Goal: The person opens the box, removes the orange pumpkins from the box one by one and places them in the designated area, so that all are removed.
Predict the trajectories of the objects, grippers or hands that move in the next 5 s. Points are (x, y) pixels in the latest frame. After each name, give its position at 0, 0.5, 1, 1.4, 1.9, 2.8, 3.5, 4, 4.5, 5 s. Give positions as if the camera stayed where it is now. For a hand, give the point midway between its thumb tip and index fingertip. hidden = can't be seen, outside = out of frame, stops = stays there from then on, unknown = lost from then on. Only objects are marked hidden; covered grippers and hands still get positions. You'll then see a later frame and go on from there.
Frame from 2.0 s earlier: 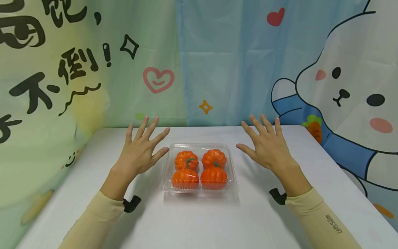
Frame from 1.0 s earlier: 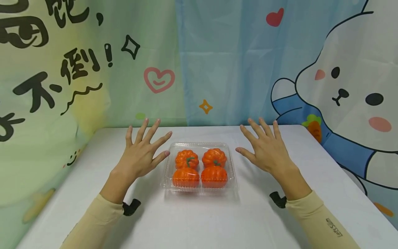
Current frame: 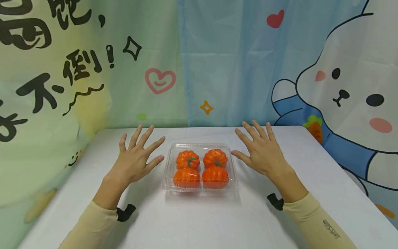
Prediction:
left hand: (170, 147) (168, 151) (165, 153) (164, 158) (165, 163) (166, 164) (168, 169) stops

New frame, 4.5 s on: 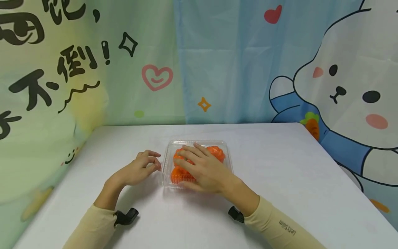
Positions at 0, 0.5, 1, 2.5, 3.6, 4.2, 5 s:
right hand: (182, 171) (179, 180) (178, 183) (178, 184) (174, 175) stops

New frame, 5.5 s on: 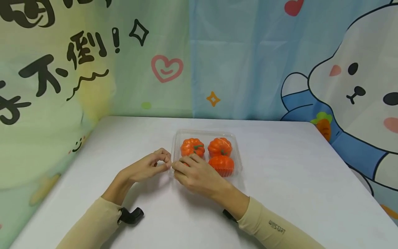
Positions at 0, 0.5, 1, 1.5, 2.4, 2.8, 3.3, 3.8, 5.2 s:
clear plastic clamshell box: (206, 155) (209, 155) (210, 158) (207, 155) (205, 153) (205, 154) (208, 152) (207, 153) (206, 143)
right hand: (182, 170) (181, 166) (180, 168) (184, 164) (208, 162) (210, 165) (219, 163) (233, 143) (239, 124)

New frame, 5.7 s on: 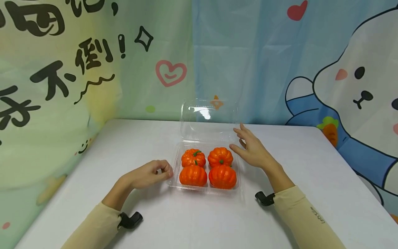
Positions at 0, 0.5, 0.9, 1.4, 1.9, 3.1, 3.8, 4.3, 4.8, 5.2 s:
clear plastic clamshell box: (208, 148) (207, 156) stops
small orange pumpkin: (220, 158) (220, 158) (220, 158) (220, 158) (219, 160) (218, 158) (226, 148) (233, 144) (240, 141) (248, 136)
right hand: (236, 138) (234, 142) (233, 145) (232, 152) (230, 155) (227, 155) (232, 148) (235, 144) (241, 143) (251, 140)

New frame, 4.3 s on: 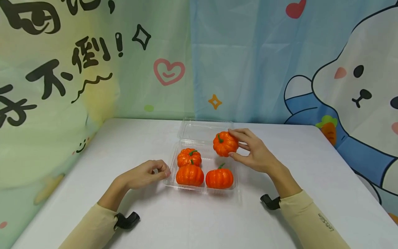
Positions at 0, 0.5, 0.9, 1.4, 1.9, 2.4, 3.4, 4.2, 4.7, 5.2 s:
small orange pumpkin: (226, 144) (234, 142) (242, 138) (257, 135) (271, 134) (279, 135) (288, 136) (293, 138) (295, 141) (294, 143)
right hand: (233, 143) (239, 142) (249, 139) (263, 136) (276, 135) (283, 137) (292, 137) (298, 138) (301, 140) (301, 143)

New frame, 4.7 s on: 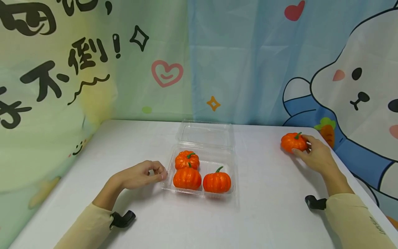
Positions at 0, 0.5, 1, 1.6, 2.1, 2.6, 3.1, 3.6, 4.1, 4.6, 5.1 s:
right hand: (300, 142) (300, 145) (300, 144) (297, 143) (285, 141) (274, 144) (266, 147) (257, 148) (247, 149) (240, 151) (236, 155)

